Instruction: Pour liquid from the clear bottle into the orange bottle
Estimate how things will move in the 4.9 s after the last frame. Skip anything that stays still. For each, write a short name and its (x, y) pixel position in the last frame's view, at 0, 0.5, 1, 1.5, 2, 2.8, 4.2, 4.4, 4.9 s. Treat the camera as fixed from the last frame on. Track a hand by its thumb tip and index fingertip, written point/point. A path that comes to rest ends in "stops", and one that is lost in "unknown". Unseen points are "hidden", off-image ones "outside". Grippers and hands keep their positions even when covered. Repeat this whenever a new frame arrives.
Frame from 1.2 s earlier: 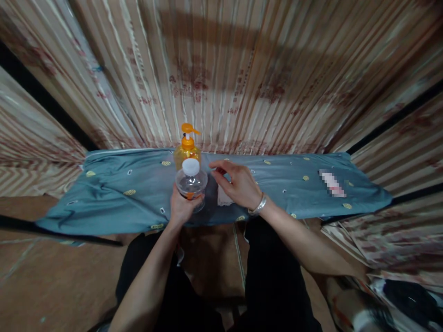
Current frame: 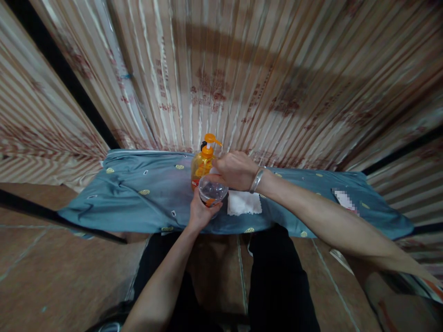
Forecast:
white bottle cap: (215, 171) (215, 173) (215, 173) hidden hidden hidden hidden hidden (260, 194)
right hand: (205, 177)/(221, 171) (214, 182)/(208, 169) (210, 182)/(209, 168) (208, 178)/(212, 169) (209, 177)/(215, 173) (211, 179)/(214, 173) unknown

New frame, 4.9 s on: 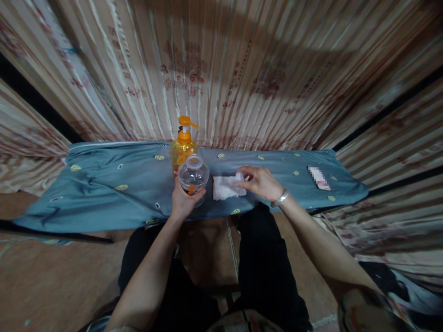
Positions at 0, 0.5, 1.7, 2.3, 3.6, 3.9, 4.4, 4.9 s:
white bottle cap: (239, 176) (271, 189) (283, 187) stops
orange bottle: (182, 153) (182, 153) (182, 153) (182, 153) (214, 150) (229, 161) (231, 170) (234, 166)
orange pump dispenser with tube: (185, 131) (185, 131) (185, 131) (185, 131) (224, 125) (245, 132) (241, 149) (246, 144)
left hand: (204, 189)/(186, 174) (203, 190)/(185, 174) (201, 190)/(183, 173) (206, 197)/(184, 176) (197, 201)/(177, 187) (208, 217)/(206, 217) (234, 186)/(214, 165) unknown
right hand: (232, 184)/(233, 176) (264, 185)/(269, 185) (251, 175)/(259, 166) (189, 158)/(197, 137) (210, 156)/(216, 142) (227, 161)/(231, 149) (231, 174)/(232, 159) (232, 154)/(234, 152)

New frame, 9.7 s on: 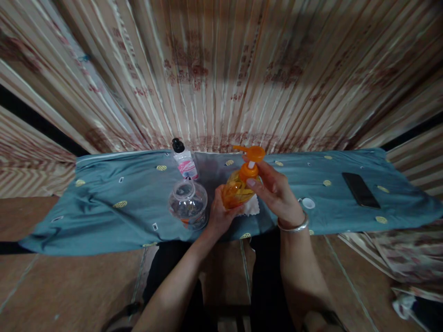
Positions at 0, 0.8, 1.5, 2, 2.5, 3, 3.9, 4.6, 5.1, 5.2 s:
orange bottle: (237, 189) (243, 192) (242, 192) (243, 192) (242, 191) (243, 192) (242, 198) (251, 196) (246, 192) (245, 192)
orange pump dispenser with tube: (251, 164) (262, 157) hidden (405, 146) (281, 176) (291, 179) (295, 184) stops
left hand: (243, 204)/(227, 188) (243, 204)/(227, 186) (242, 203)/(227, 185) (242, 203)/(226, 186) (240, 204)/(225, 186) (242, 204)/(226, 186) (240, 213)/(227, 187) (198, 235)/(167, 217) (206, 218)/(184, 203) (206, 218)/(185, 204)
right hand: (242, 181)/(241, 164) (241, 171)/(246, 163) outside (357, 147)/(372, 137) (285, 176)/(277, 171) (298, 180)/(288, 171) (229, 211)/(236, 187) (238, 202)/(252, 191) (233, 202)/(245, 192) (233, 202)/(245, 192)

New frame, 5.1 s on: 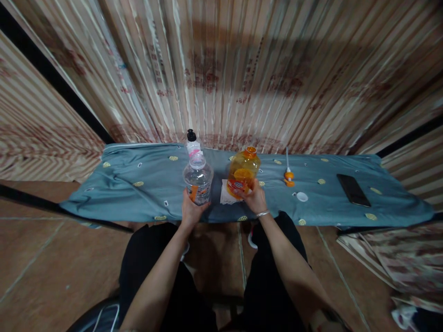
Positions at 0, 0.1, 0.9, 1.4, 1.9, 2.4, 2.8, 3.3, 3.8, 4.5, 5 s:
clear plastic bottle with orange label: (199, 181) (199, 181) (203, 184) (209, 187) (220, 188) (216, 186) (209, 182) (205, 179) (205, 181) (207, 183) (207, 184)
left hand: (209, 202)/(191, 188) (209, 201)/(192, 188) (214, 209)/(198, 195) (221, 214)/(207, 195) unknown
right hand: (234, 188)/(245, 182) (234, 188)/(244, 182) (233, 190)/(246, 176) (218, 210)/(234, 175) (207, 199)/(225, 170) (197, 197)/(221, 166) (251, 173)/(274, 151) (231, 184)/(242, 171) (232, 182)/(245, 171) stops

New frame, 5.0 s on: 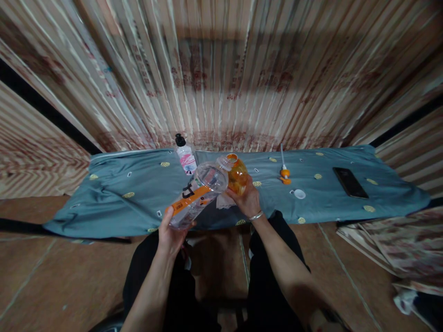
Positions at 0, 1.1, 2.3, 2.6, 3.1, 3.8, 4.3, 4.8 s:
clear plastic bottle with orange label: (199, 194) (199, 190) (193, 194) (190, 193) stops
left hand: (175, 205)/(181, 201) (182, 203)/(190, 199) (169, 206)/(175, 200) (172, 211)/(171, 202) (171, 213)/(169, 205) (171, 213)/(174, 200) stops

